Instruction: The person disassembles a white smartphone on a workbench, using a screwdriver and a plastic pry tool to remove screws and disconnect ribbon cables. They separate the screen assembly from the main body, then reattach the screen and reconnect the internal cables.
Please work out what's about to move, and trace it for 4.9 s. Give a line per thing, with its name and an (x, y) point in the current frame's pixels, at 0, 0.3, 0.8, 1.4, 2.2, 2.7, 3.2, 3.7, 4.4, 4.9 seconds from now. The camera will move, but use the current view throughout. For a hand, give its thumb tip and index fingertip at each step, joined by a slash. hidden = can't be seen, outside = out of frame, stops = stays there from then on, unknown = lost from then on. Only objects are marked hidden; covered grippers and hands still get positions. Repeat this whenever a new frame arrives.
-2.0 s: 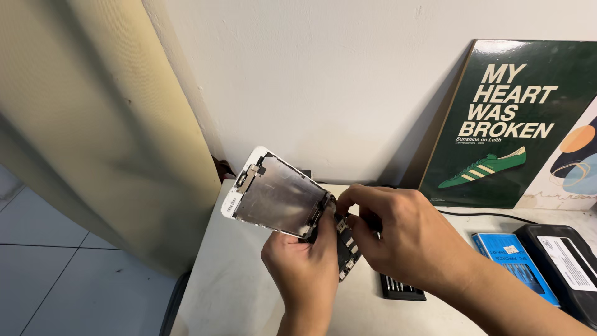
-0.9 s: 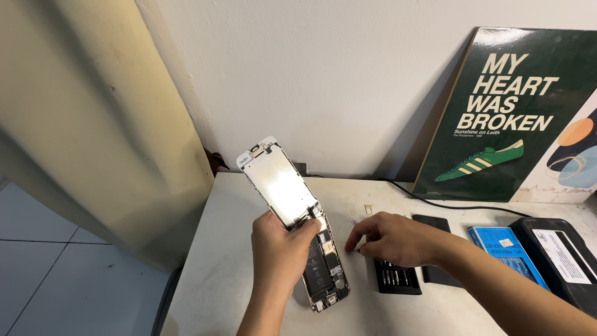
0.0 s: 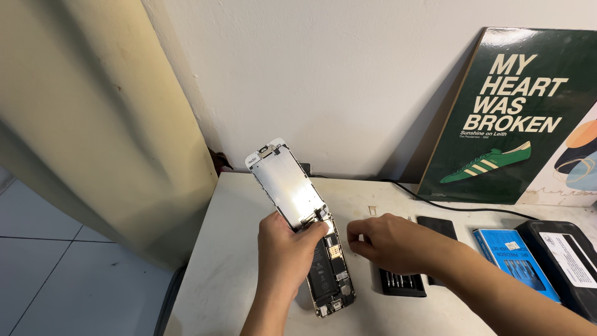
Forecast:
opened white smartphone: (310, 224) (316, 224) (329, 230) (345, 223) (343, 224) (340, 225) (330, 222) (328, 223) (329, 225) (302, 221)
black precision screwdriver: hidden hidden hidden hidden (372, 188) (376, 203) (379, 217) (374, 218) (378, 218) (380, 239)
small metal connector cover plate: hidden hidden hidden hidden hidden hidden hidden (344, 229) (347, 233) (360, 254)
left hand: (325, 225)/(319, 224) (331, 226)/(325, 222) (346, 238)/(342, 226) (360, 235)/(324, 170) (362, 237)/(356, 202) (355, 236)/(351, 204) (344, 228)/(340, 198) (328, 237)/(336, 206) (325, 239)/(336, 207) (299, 234)/(310, 203)
right hand: (354, 247)/(357, 249) (351, 252)/(357, 247) (349, 195)/(346, 202) (357, 187)/(356, 202) (360, 189)/(358, 203) (360, 187)/(364, 211) (352, 233)/(360, 224) (355, 237)/(353, 240) (359, 235)/(359, 237) (364, 252)/(368, 245)

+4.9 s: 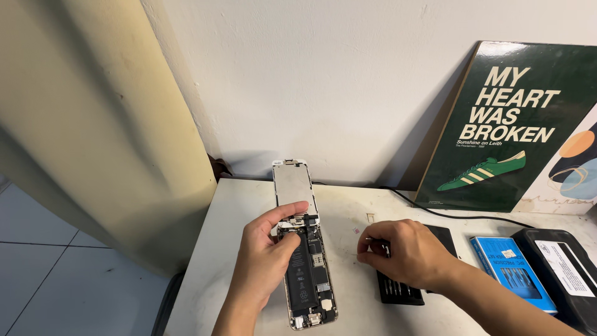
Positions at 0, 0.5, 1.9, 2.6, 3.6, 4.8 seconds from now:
opened white smartphone: (299, 227) (304, 230) (325, 238) (329, 239) (311, 230) (335, 239)
black precision screwdriver: (378, 245) hidden (373, 223) hidden hidden (365, 273)
left hand: (296, 241)/(307, 209) (298, 244)/(312, 212) (321, 252)/(337, 222) (328, 227)/(337, 234) (302, 213)/(316, 214) (331, 228)/(337, 233)
right hand: (361, 258)/(366, 251) (369, 255)/(367, 248) (350, 205)/(343, 219) (344, 219)/(342, 219) (343, 270)/(340, 260) (352, 201)/(344, 197)

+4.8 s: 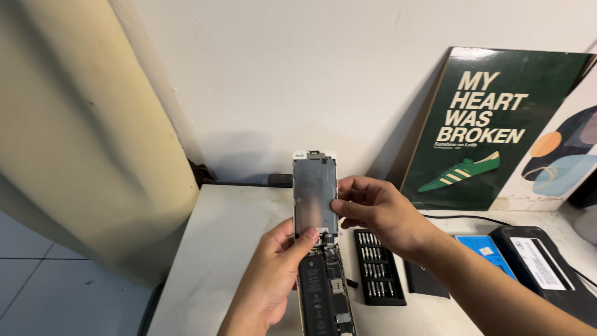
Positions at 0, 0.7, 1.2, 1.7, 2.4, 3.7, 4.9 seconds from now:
opened white smartphone: (319, 241) (277, 225) (307, 234) (314, 234) (319, 232) (276, 249) (303, 263)
metal SIM eject pin: (423, 267) (423, 267) (422, 264) (421, 261) (359, 237) (349, 248) hidden
left hand: (315, 230)/(322, 235) (272, 213)/(279, 211) (302, 221)/(312, 218) (309, 216)/(319, 223) (315, 215)/(325, 217) (265, 241)/(274, 245) (294, 253)/(282, 242)
right hand: (336, 203)/(329, 198) (430, 251)/(433, 252) (421, 270)/(421, 256) (429, 261)/(434, 260) (377, 234)/(376, 236) (354, 240)/(359, 254) (347, 291)/(344, 279)

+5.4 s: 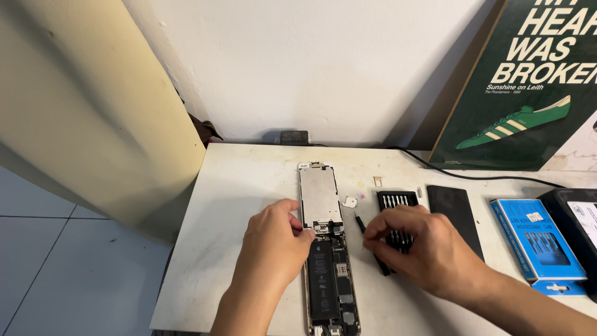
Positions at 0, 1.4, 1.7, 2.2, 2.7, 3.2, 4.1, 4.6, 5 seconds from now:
opened white smartphone: (324, 236) (333, 226) stops
left hand: (308, 234)/(294, 211) (310, 260)/(311, 237) (318, 261)/(309, 243) (315, 264)/(317, 259) stops
right hand: (373, 247)/(369, 233) (376, 244)/(375, 243) (368, 245)/(366, 243) (372, 243)/(368, 243) (367, 249)/(361, 242) (378, 251)/(368, 245) (377, 259)/(363, 248) (379, 257)/(361, 246) (376, 249)/(361, 233)

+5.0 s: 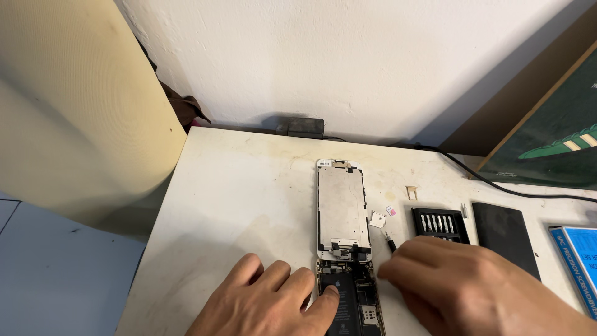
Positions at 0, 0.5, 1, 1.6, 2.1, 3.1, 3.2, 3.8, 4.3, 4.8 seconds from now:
metal SIM eject pin: (383, 274) (397, 265) (381, 289) (381, 289) (381, 289) (377, 291) (375, 291) (374, 292) stops
right hand: (401, 297)/(381, 270) (420, 280)/(417, 268) (402, 311)/(394, 297) (402, 315)/(393, 297) (398, 317)/(391, 297) (402, 305)/(393, 297) (403, 308)/(394, 295) (392, 311)/(390, 294) (396, 322)/(388, 296) (399, 329)/(387, 297)

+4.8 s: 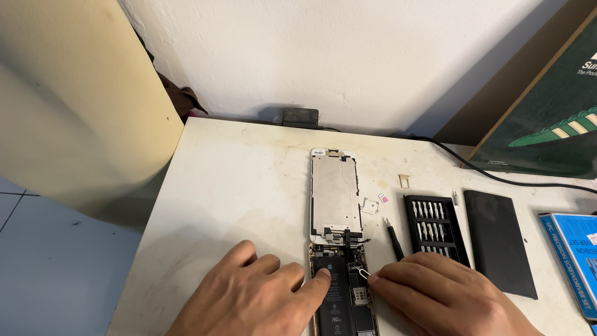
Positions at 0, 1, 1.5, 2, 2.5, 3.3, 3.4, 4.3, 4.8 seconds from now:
metal SIM eject pin: (363, 273) (364, 273) (365, 272) (366, 269) (369, 266) (367, 266) (370, 263) (365, 267) (366, 267)
right hand: (391, 309)/(380, 278) (383, 304)/(378, 281) (378, 292)/(380, 278) (389, 299)/(383, 276) (386, 290)/(385, 271) (381, 290)/(383, 266) (380, 286)/(384, 264) (384, 295)/(379, 268) (387, 293)/(377, 278)

